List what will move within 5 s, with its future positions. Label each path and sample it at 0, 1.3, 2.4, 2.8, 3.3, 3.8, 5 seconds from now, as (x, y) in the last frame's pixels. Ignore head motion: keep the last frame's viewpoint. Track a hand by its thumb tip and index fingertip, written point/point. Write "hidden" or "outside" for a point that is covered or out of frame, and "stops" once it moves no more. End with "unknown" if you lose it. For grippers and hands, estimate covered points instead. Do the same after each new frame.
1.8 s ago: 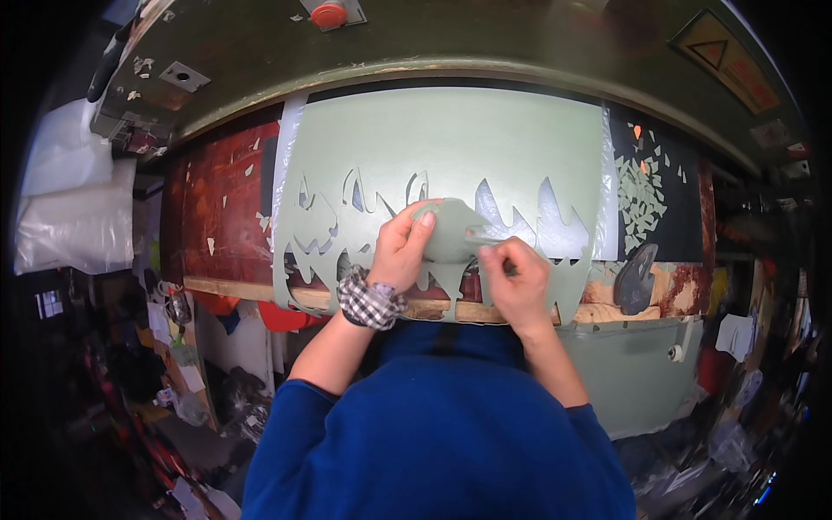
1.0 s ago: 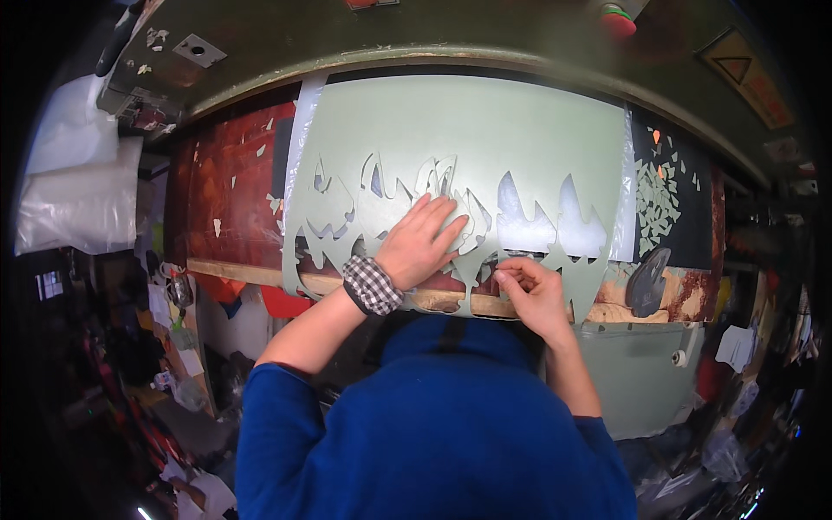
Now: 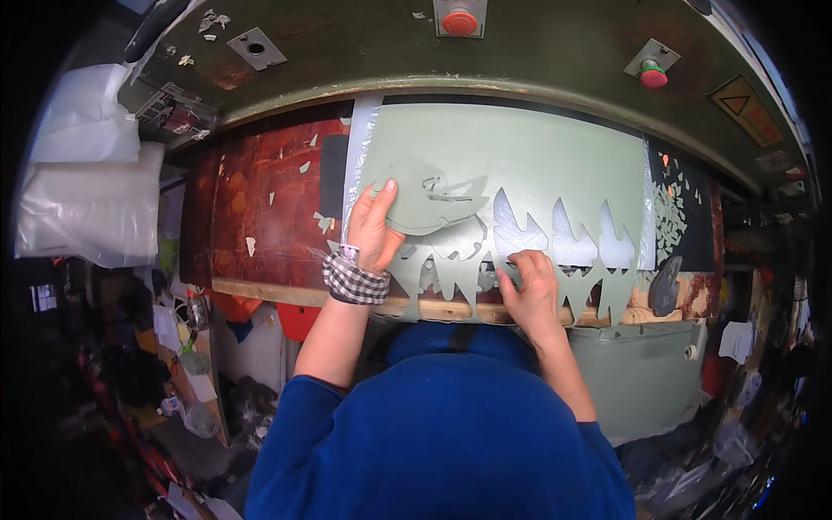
dark metal cutting die: (664, 286) (664, 286) (664, 286) (664, 286) (663, 282) (662, 302) (410, 159)
large pale green sheet: (504, 195) (504, 195) (504, 195) (504, 195) (504, 195) (511, 193) (481, 185)
stack of pale green cutouts: (426, 200) (318, 193) (291, 176) (275, 212) stops
red-brown sliding cutting board: (468, 221) (468, 221) (468, 221) (468, 221) (468, 221) (468, 221) (448, 207)
left hand: (389, 180)/(406, 169) (302, 204)/(297, 192) (269, 202)/(258, 180) (305, 254)/(293, 238) (332, 232)/(319, 225) (340, 213)/(331, 197) (354, 208)/(350, 200)
right hand: (501, 274)/(511, 257) (401, 229)/(408, 214) (614, 293)/(611, 294) (651, 295)/(675, 292) (633, 289)/(667, 278) (676, 315)/(665, 295) (636, 117)/(677, 128)

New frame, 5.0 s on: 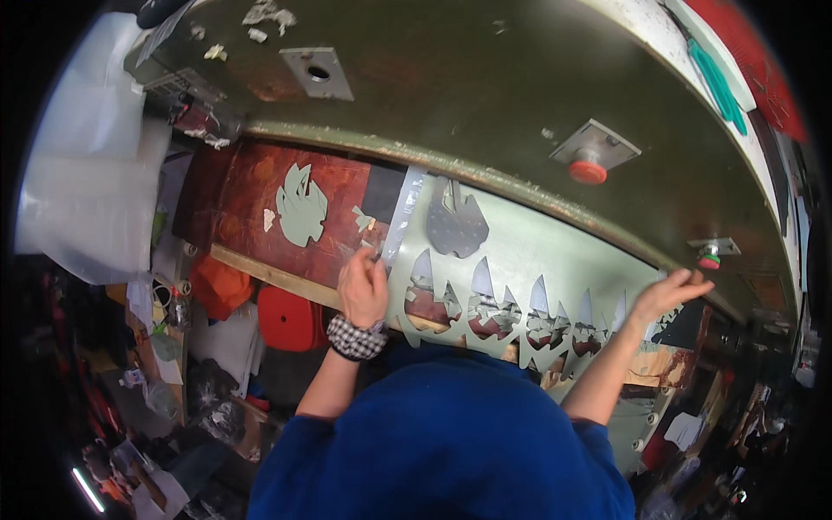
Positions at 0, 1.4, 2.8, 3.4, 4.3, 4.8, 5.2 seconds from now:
dark metal cutting die: (456, 222) (430, 256) (495, 280) (493, 277) (488, 273) (557, 267) (572, 299)
large pale green sheet: (520, 273) (511, 281) (514, 299) (485, 328) (510, 282) stops
red-brown sliding cutting board: (468, 260) (452, 275) (479, 300) (465, 336) (475, 289) stops
left hand: (385, 260)/(381, 250) (397, 272)/(398, 257) (375, 265)/(367, 254) (359, 298)/(354, 306) (394, 274)/(396, 264) (454, 264)/(448, 267) (375, 244)/(368, 240)
right hand: (680, 261)/(706, 275) (420, 289)/(455, 237) (565, 306)/(627, 288) (624, 359)/(656, 376) (473, 301)/(533, 256) (569, 298)/(567, 266) (547, 328)/(608, 304)

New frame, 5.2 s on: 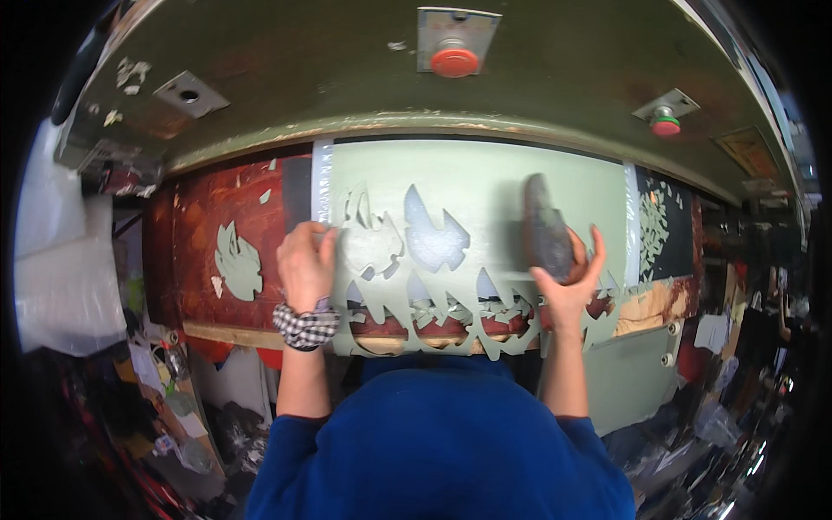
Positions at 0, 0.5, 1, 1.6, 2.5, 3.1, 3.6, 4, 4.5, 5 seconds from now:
dark metal cutting die: (546, 231) (507, 251) (507, 251) (507, 251) (551, 225) (630, 284) (546, 232) (563, 232) stops
large pale green sheet: (478, 234) (476, 260) (460, 290) (472, 274) (475, 237) (475, 237) (475, 237) (459, 275) (457, 272) (507, 257)
red-brown sliding cutting board: (449, 253) (445, 272) (456, 300) (459, 286) (462, 257) (462, 257) (462, 257) (478, 284) (567, 274) (567, 277)
left hand: (329, 235)/(322, 233) (305, 295)/(299, 296) (318, 300)/(318, 312) (306, 313)/(307, 323) (495, 234)/(488, 236) (398, 217)/(380, 172) (460, 304)/(470, 293) (315, 305)/(309, 305) (315, 276)/(307, 275) (333, 297)/(328, 296)
right hand: (531, 270)/(591, 228) (583, 240)/(652, 220) (627, 286)/(684, 301) (614, 311)/(617, 308) (579, 258)/(570, 214) (653, 312)/(642, 273) (540, 264)/(580, 206) (633, 187)/(687, 189) (616, 225)/(661, 219) (627, 288)/(629, 286)

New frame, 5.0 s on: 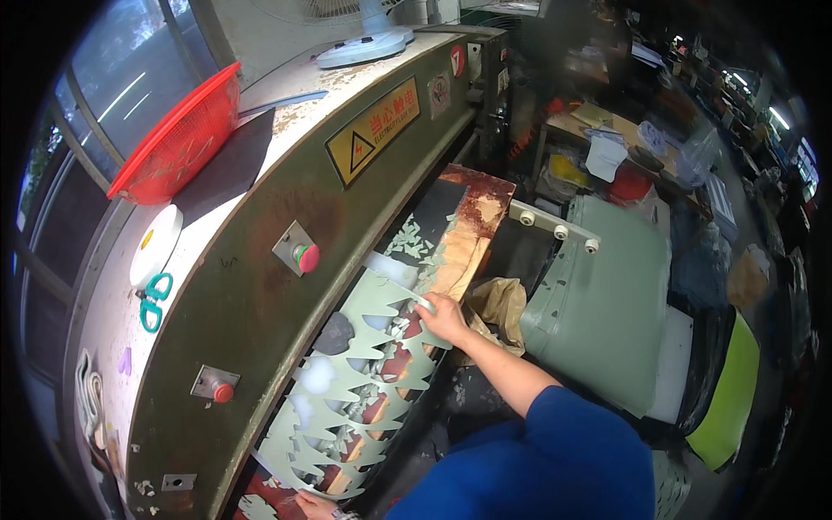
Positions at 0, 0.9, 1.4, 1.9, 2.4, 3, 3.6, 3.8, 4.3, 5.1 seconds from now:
dark metal cutting die: (333, 334) (362, 325) (478, 246) (400, 266) (357, 290) (341, 257) (319, 210) (319, 210) (323, 258) (449, 220)
large pale green sheet: (341, 383) (356, 373) (356, 373) (356, 373) (364, 385) (397, 334) (331, 245) (336, 272) (302, 341) (302, 341)
red-brown sliding cutting board: (370, 357) (370, 383) (370, 383) (370, 383) (381, 390) (391, 368) (304, 299) (320, 314) (313, 359) (313, 359)
left hand: (295, 489)/(298, 491) (366, 337)/(369, 341) (318, 417)/(314, 419) (487, 344)/(488, 326) (297, 483)/(285, 481) (343, 412)/(349, 417) (280, 314)/(287, 319) (305, 362)/(299, 360) (244, 390)/(233, 387) (317, 347)/(323, 349)
right hand: (416, 307)/(421, 300) (382, 335)/(377, 294) (507, 237)/(472, 240) (427, 293)/(426, 251) (392, 295)/(391, 247) (411, 205)/(422, 166) (411, 179)/(414, 158) (415, 191)/(419, 169) (370, 266)/(367, 237) (448, 231)/(468, 207)

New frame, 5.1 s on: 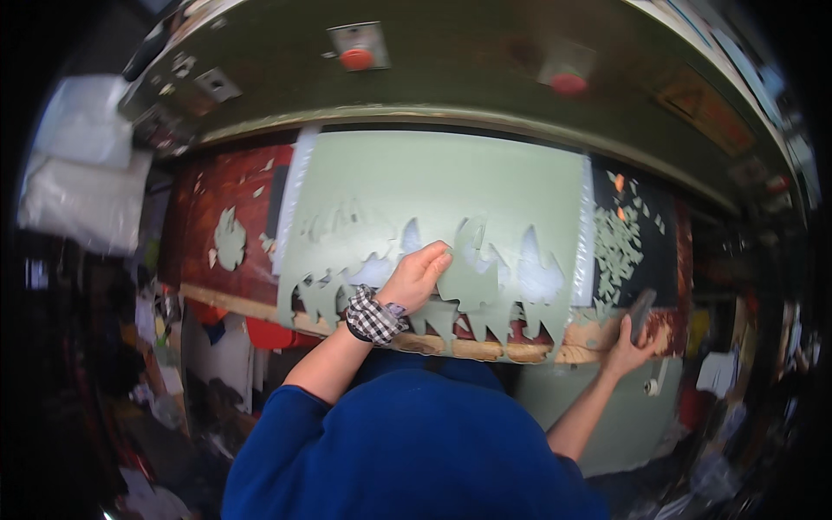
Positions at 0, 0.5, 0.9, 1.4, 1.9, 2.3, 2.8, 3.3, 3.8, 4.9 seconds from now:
dark metal cutting die: (640, 316) (620, 328) stops
stack of pale green cutouts: (229, 240) (229, 240) (229, 240) (229, 240) (229, 240) (229, 240) (229, 240) (229, 240) (253, 235) (339, 222)
stack of pale green cutouts: (341, 234) (341, 234) (358, 233) (363, 238) (370, 240) (331, 245) (323, 242) (238, 233) hidden hidden
left hand: (447, 258)/(446, 265) (389, 302)/(402, 285) (338, 235)/(333, 220) (363, 244)/(347, 220) (366, 234)/(357, 210) (343, 247)/(328, 228) (332, 239)/(311, 217) (245, 238)/(228, 226) (251, 241)/(230, 240) (322, 240)/(310, 187)
right hand: (627, 320)/(654, 324) (414, 303)/(423, 296) (443, 265)/(443, 259) (394, 250)/(392, 216) (389, 258)/(396, 229) (402, 257)/(411, 233) (371, 262)/(371, 237) (396, 252)/(395, 224) (428, 275)/(428, 260) (372, 240)/(364, 218)

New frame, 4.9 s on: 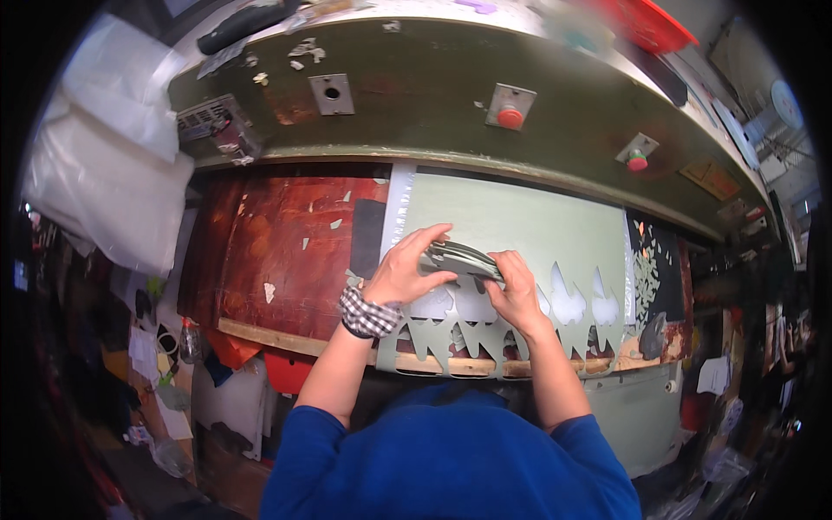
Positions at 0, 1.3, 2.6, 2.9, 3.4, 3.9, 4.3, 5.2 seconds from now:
stack of pale green cutouts: (464, 260) (455, 271) (298, 356) (208, 387) (197, 426) (177, 395) (182, 394) hidden
left hand: (450, 277)/(450, 224) (447, 280)/(439, 243) (297, 372)/(292, 356) (207, 403)/(209, 395) (195, 431)/(199, 435) (170, 401)/(175, 401) (176, 404)/(186, 416) (339, 346)/(340, 332)
right hand: (486, 277)/(486, 258) (473, 290)/(490, 250) (339, 343)/(340, 308) (289, 324)/(291, 297) (304, 317)/(309, 301) (329, 312)/(338, 289) (328, 314)/(336, 290) (407, 331)/(419, 321)

